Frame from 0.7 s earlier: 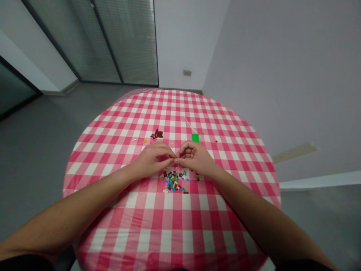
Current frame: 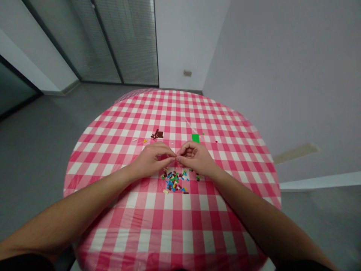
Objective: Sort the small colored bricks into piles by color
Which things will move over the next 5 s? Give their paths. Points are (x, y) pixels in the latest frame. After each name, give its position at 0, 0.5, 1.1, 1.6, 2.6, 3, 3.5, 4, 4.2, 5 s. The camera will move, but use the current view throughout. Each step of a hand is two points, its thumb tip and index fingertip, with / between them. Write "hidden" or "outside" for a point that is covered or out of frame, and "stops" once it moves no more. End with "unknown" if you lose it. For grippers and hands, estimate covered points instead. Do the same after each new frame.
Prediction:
tiny pink brick: (176, 157) (175, 157) (141, 134) (143, 137) hidden hidden hidden hidden hidden hidden
tiny pale pink brick: hidden hidden hidden hidden hidden (168, 167) (171, 163) (173, 152) stops
left hand: (174, 158)/(176, 160) (173, 156)/(174, 159) (143, 133)/(141, 134) (145, 137)/(144, 139) (142, 130)/(144, 131) (158, 139)/(159, 141) (162, 145)/(165, 146) (172, 153)/(173, 154) stops
right hand: (174, 159)/(181, 155) (175, 158)/(181, 156) (177, 157)/(181, 155) (177, 158)/(181, 156) (173, 167)/(170, 167) (170, 170)/(169, 171) (171, 164)/(173, 167) (173, 154)/(173, 156) stops

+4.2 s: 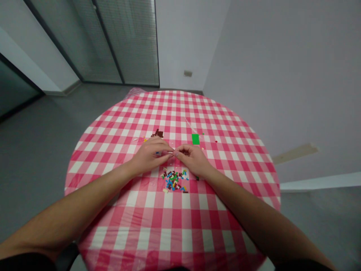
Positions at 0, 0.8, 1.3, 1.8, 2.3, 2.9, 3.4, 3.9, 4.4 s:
tiny pale brick: hidden hidden hidden hidden hidden (168, 166) (166, 166) (164, 151) (142, 134)
left hand: (173, 153)/(173, 154) (173, 154)/(173, 154) (172, 152)/(173, 154) (173, 151)/(173, 156) (168, 148)/(167, 151) (165, 164)/(168, 168) (166, 167)/(167, 172) (161, 150)/(164, 152) (145, 134)/(144, 136)
right hand: (173, 153)/(173, 156) (174, 153)/(172, 158) (173, 152)/(172, 158) (175, 155)/(172, 155) (175, 154)/(172, 154) (179, 150)/(176, 150) stops

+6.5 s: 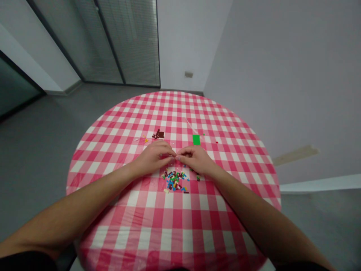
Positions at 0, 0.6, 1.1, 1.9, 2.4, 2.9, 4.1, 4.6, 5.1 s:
small yellow-orange brick: (175, 157) (176, 156) (175, 153) (176, 154) (148, 133) (149, 138) (150, 137) (149, 138) hidden
left hand: (174, 156)/(176, 159) (174, 156)/(177, 157) (174, 154)/(175, 155) (176, 154)/(175, 155) (151, 134)/(151, 136) (149, 135)/(149, 138) (150, 134)/(150, 137) (150, 136)/(150, 139) (150, 133)/(151, 135)
right hand: (176, 158)/(174, 160) (177, 157)/(173, 160) (177, 154)/(175, 154) (178, 155)/(175, 157) (180, 152)/(175, 153) (181, 152)/(176, 153) (182, 150)/(178, 151) (182, 151)/(178, 151) (189, 184)/(182, 186)

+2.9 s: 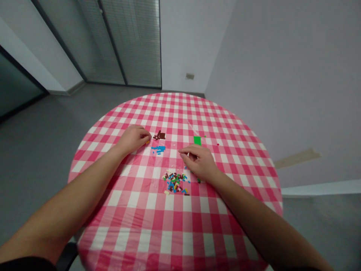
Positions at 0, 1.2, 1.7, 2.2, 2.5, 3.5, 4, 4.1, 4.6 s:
small orange brick: hidden hidden hidden (183, 184) (181, 186) (178, 154) stops
left hand: (150, 136)/(150, 139) (152, 135)/(151, 138) (151, 137)/(151, 140) (152, 134)/(152, 136) (158, 138)/(159, 141) (177, 155)/(178, 157) (175, 153)/(176, 156) stops
right hand: (182, 154)/(177, 154) (184, 152)/(179, 152) (183, 152)/(179, 152) (189, 185)/(183, 188) (188, 190)/(186, 195) (177, 156)/(179, 154) (176, 156)/(175, 153) stops

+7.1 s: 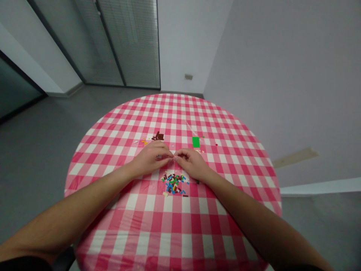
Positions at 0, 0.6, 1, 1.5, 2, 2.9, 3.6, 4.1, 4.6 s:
tiny light pink brick: (174, 157) (173, 157) (173, 158) (173, 158) (194, 145) (213, 134) (210, 142) hidden hidden
left hand: (172, 157)/(173, 159) (171, 157)/(172, 159) (172, 157)/(172, 160) (173, 158)/(172, 161) (158, 139)/(158, 142) (153, 136)/(154, 138) (158, 140)/(158, 142) (159, 141)/(158, 143) (162, 147)/(162, 149)
right hand: (174, 158)/(172, 160) (174, 157)/(173, 161) (172, 160)/(173, 160) (172, 162)/(172, 162) (193, 146)/(194, 147) (214, 133)/(211, 132) (212, 141)/(207, 134) (211, 141)/(205, 128) (206, 139)/(200, 128)

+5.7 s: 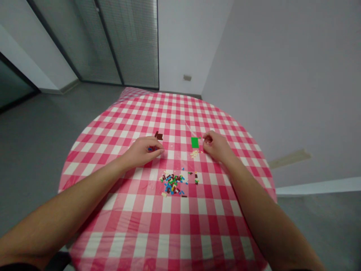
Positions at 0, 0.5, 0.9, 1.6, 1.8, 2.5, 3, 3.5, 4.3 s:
small blue brick: (183, 169) (183, 169) (183, 169) (183, 169) (183, 167) (176, 159) (174, 159) (173, 158) (153, 143)
left hand: (163, 150)/(163, 153) (164, 151)/(164, 153) (164, 151)/(164, 154) (164, 151)/(164, 154) (164, 151)/(164, 154) (173, 162)/(177, 162) (172, 158)/(175, 160) (170, 158)/(173, 161) (153, 145)/(155, 145)
right hand: (204, 144)/(201, 141) (181, 154)/(177, 154) (180, 154)/(173, 149) (182, 166)/(175, 163) (182, 167)/(177, 165) (175, 161)/(179, 155) (174, 162)/(177, 154) (174, 162)/(172, 152) (176, 159)/(174, 151)

